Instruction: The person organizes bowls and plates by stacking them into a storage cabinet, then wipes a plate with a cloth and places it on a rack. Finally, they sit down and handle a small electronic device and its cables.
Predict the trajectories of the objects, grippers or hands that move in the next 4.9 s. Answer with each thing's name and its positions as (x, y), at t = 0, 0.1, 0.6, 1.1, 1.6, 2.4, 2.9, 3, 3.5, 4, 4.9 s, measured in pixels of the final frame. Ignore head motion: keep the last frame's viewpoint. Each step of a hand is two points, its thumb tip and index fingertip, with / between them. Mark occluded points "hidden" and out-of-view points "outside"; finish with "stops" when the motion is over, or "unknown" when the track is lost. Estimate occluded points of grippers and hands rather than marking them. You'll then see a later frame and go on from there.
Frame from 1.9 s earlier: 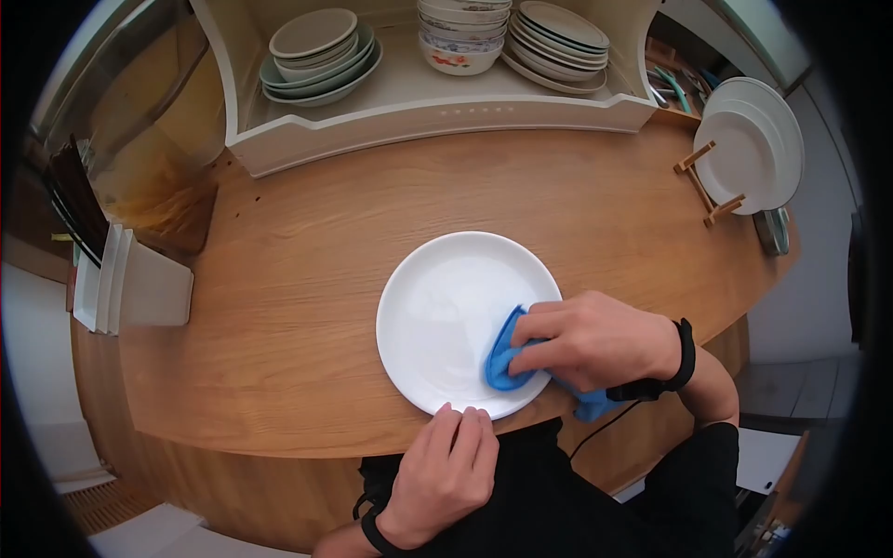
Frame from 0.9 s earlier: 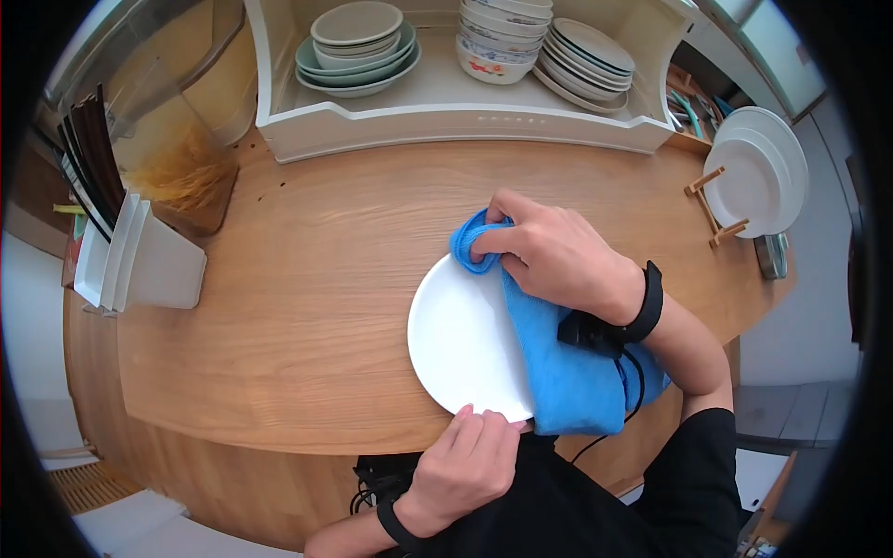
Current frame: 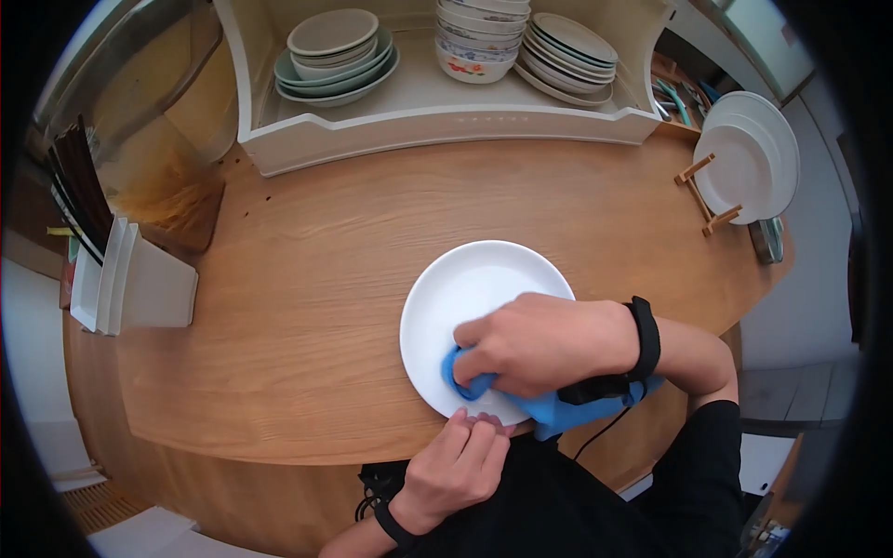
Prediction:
smooth white plate: (487, 331) (487, 331) (486, 333) (492, 332) (513, 332) (481, 337) (493, 333) (496, 337) (499, 341) (494, 345) (519, 285)
blue cloth: (558, 409) (548, 398) (573, 357) (558, 422) (606, 350) (610, 360) (602, 340) (601, 340) (629, 275) (620, 238) (680, 337)
left hand: (501, 423)/(485, 427) (503, 423)/(488, 426) (505, 422)/(488, 424) (502, 423)/(490, 423) (512, 427)/(508, 432) (445, 310)/(418, 301) (453, 297)/(427, 306) (457, 297)/(430, 309) (455, 303)/(431, 310) (453, 301)/(430, 305) (539, 229)/(511, 228)
right hand: (498, 377)/(478, 373) (470, 350)/(446, 347) (511, 267)/(489, 258) (496, 384)/(480, 372) (565, 218)/(549, 206) (544, 288)/(524, 241) (558, 266)/(534, 263) (563, 262)/(545, 263) (592, 148)/(593, 151) (473, 276)/(468, 246) (555, 214)/(571, 179)

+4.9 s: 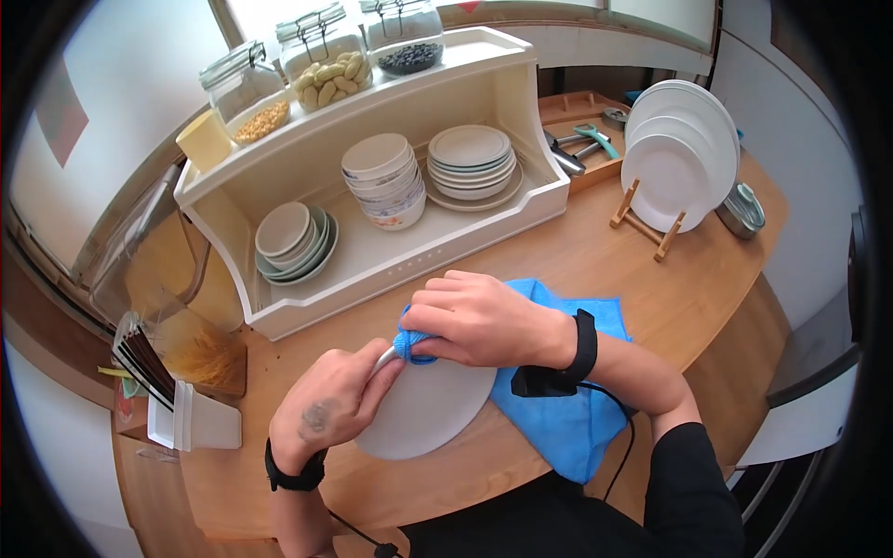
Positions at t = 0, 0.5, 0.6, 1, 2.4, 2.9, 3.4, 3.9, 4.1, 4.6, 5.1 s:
smooth white plate: (426, 395) (409, 326) (394, 297) (431, 274) (419, 370) (383, 275) (431, 360) (446, 393) (429, 365) (391, 255) (422, 341)
blue cloth: (561, 405) (563, 396) (555, 388) (558, 383) (557, 403) (553, 396) (558, 401) (566, 404) (558, 403) (545, 388) (554, 391)
left hand: (400, 366)/(388, 368) (343, 300)/(350, 302) (318, 289)/(334, 291) (352, 277)/(365, 290) (398, 334)/(382, 348) (281, 268)/(314, 269) (387, 329)/(383, 345) (428, 352)/(416, 362) (392, 318)/(391, 333) (282, 271)/(333, 284) (373, 304)/(386, 312)
right hand: (416, 351)/(415, 327) (448, 253)/(458, 238) (456, 234)/(462, 221) (481, 198)/(481, 197) (442, 314)/(451, 289) (463, 222)/(457, 221) (452, 292)/(456, 284) (449, 343)/(454, 328) (445, 305)/(449, 292) (474, 207)/(457, 202) (456, 266)/(462, 266)

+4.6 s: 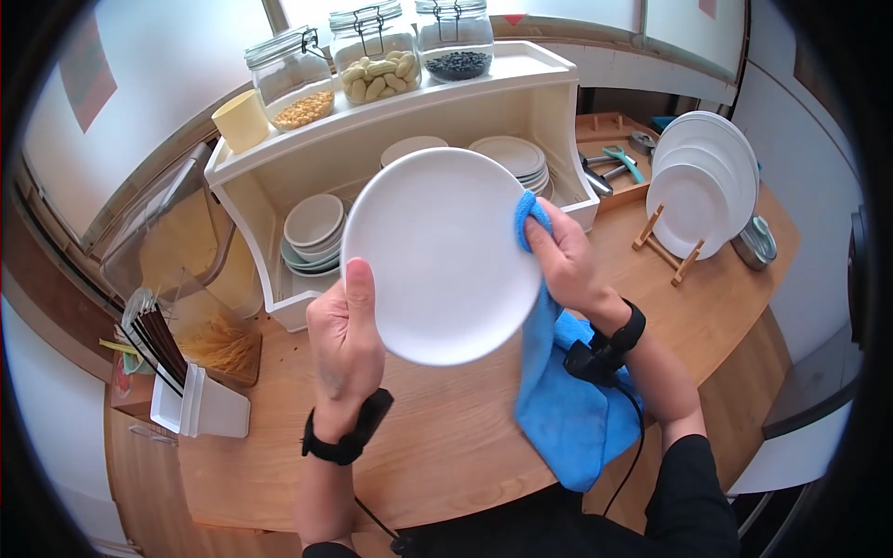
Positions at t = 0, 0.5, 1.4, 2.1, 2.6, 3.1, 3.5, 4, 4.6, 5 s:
smooth white plate: (442, 257) (464, 344) (416, 245) (370, 245) (535, 249) (691, 182) (691, 213) (684, 221) stops
blue cloth: (569, 398) (579, 401) (531, 413) (537, 425) (535, 403) stops
white wide-rimmed plate: (687, 211) (687, 211) (687, 211) (687, 211) (687, 211) (687, 211) (687, 211) (687, 211) (695, 175) (723, 149)
left hand: (335, 261)/(380, 280) (421, 303)/(428, 312) (335, 257)/(364, 256) (273, 243)/(310, 237) (459, 294)/(465, 303) (514, 385)/(494, 380) (511, 401)/(493, 393) (507, 402)/(490, 394) (504, 399)/(488, 391) (502, 392)/(489, 381)
right hand: (523, 218)/(505, 212) (502, 273)/(507, 274) (479, 300)/(462, 296) (453, 369)/(446, 334) (613, 241)/(594, 258) (702, 159)/(716, 170) (697, 188)/(717, 189) (689, 195)/(710, 195) (713, 189)/(716, 189) (740, 125)/(745, 128)

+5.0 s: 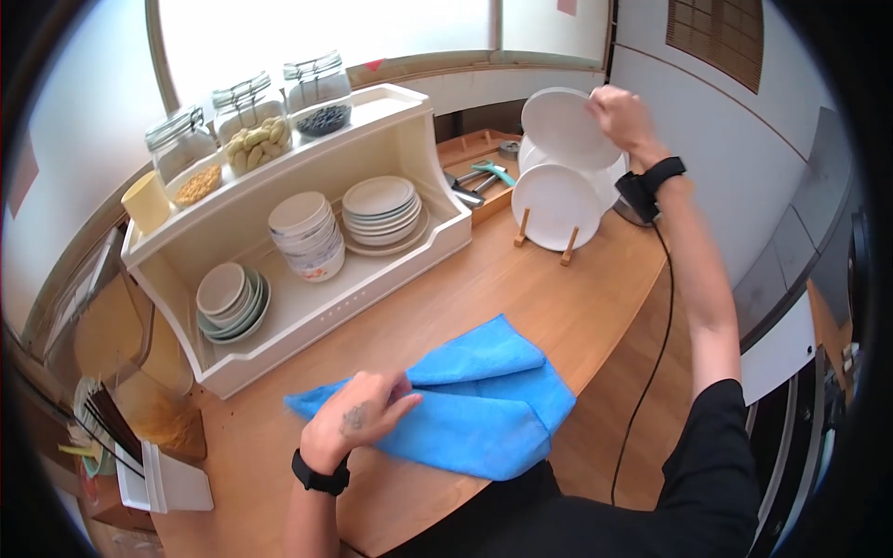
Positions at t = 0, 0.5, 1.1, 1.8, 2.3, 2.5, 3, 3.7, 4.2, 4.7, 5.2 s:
blue cloth: (460, 405) (460, 405) (460, 405) (510, 287) (493, 317) (498, 319) (505, 312) (489, 326) (498, 319) stops
white wide-rimmed plate: (571, 130) (368, 295) (258, 346) (369, 381) (373, 410) (373, 413) (376, 416) (380, 419) stops
left hand: (418, 398)/(405, 392) (280, 351)/(324, 354) (202, 328)/(223, 346) (326, 346)/(328, 373) (334, 380)/(334, 408) (331, 391)/(330, 413) (324, 406)/(322, 412) (330, 420)/(310, 427) (334, 416)/(323, 432) stops
right hand: (587, 104)/(593, 105) (430, 208)/(433, 217) (365, 416)/(338, 380) (499, 205)/(489, 201) (408, 367)/(391, 361) (433, 384)/(408, 376) (399, 352)/(385, 343) (386, 383)/(373, 376) (407, 385)/(397, 377) (396, 374)/(389, 359) (387, 375)/(383, 349)

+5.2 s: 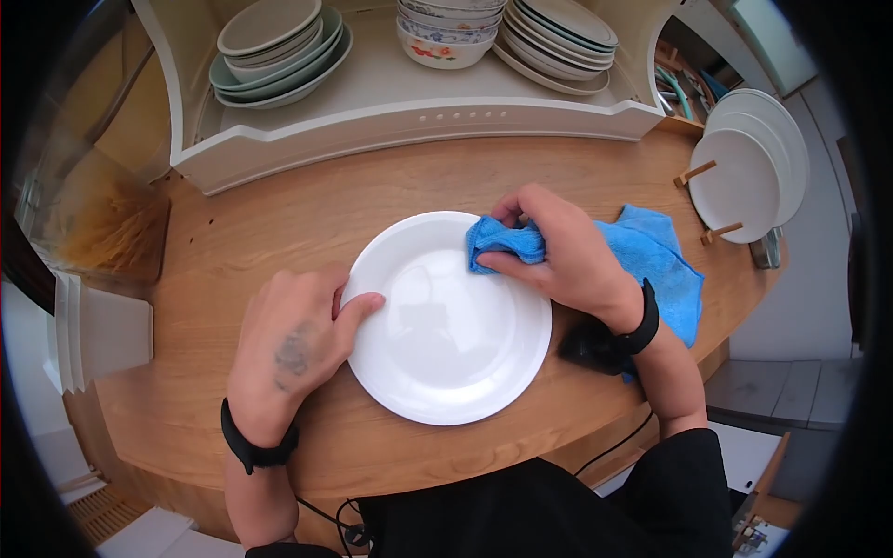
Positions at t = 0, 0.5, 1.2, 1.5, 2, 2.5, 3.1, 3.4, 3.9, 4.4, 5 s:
blue cloth: (642, 265) (628, 264) (646, 260) (631, 262) (654, 256) (645, 242) (539, 192) (527, 220) (659, 344) (657, 380) (671, 320)
white wide-rimmed plate: (446, 318) (455, 314) (452, 316) (452, 314) (452, 321) (458, 313) (454, 318) (453, 333) (460, 361) (443, 347) (454, 321)
left hand: (376, 297)/(339, 312) (384, 312)/(342, 325) (387, 308)/(340, 328) (383, 313)/(342, 328) (380, 305)/(330, 324) (451, 417)/(443, 356) (444, 428)/(443, 375) (442, 426)/(441, 384) (436, 427)/(434, 421) (431, 426)/(437, 416) (441, 419)/(439, 375)
right hand: (490, 260)/(503, 216) (470, 243)/(493, 206) (501, 257)/(498, 226) (486, 236)/(491, 218) (507, 233)/(499, 212) (494, 251)/(477, 236) (417, 279)/(390, 275) (384, 321)/(358, 314) (545, 343)/(534, 321) (569, 378)/(523, 358) (552, 338)/(538, 322)

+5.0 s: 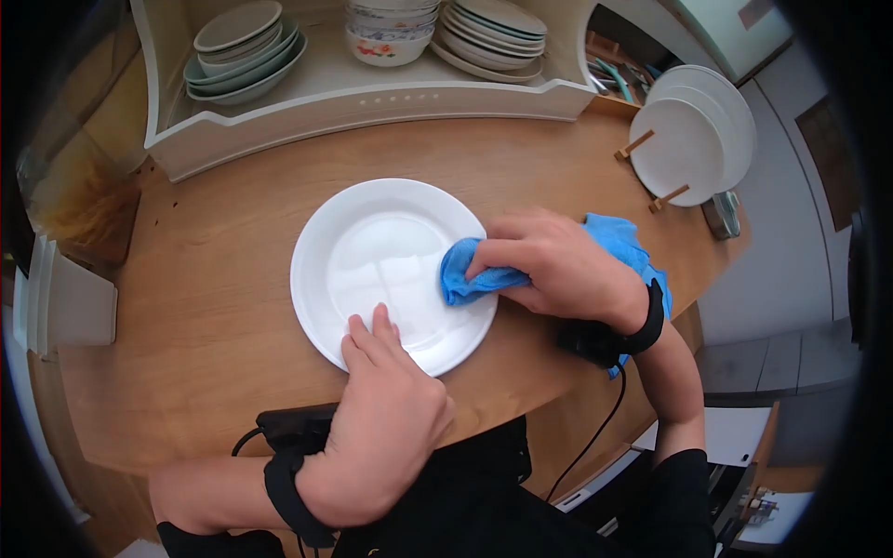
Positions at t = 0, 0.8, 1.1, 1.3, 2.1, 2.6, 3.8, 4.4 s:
blue cloth: (615, 252) (508, 183) (533, 179) (513, 206) (548, 170) (540, 197) (503, 163) (514, 192)
left hand: (390, 382)/(384, 334) (402, 381)/(390, 316) (394, 375)/(388, 316) (391, 376)/(386, 331) (387, 366)/(388, 319) (387, 378)/(386, 325) (393, 358)/(387, 305) (405, 375)/(380, 348)
right hand: (495, 287)/(477, 269) (420, 273)/(401, 247) (419, 227)/(401, 199) (405, 290)/(357, 254) (487, 247)/(459, 234) (413, 270)/(362, 239) (400, 228)/(360, 197) (411, 313)/(354, 270)

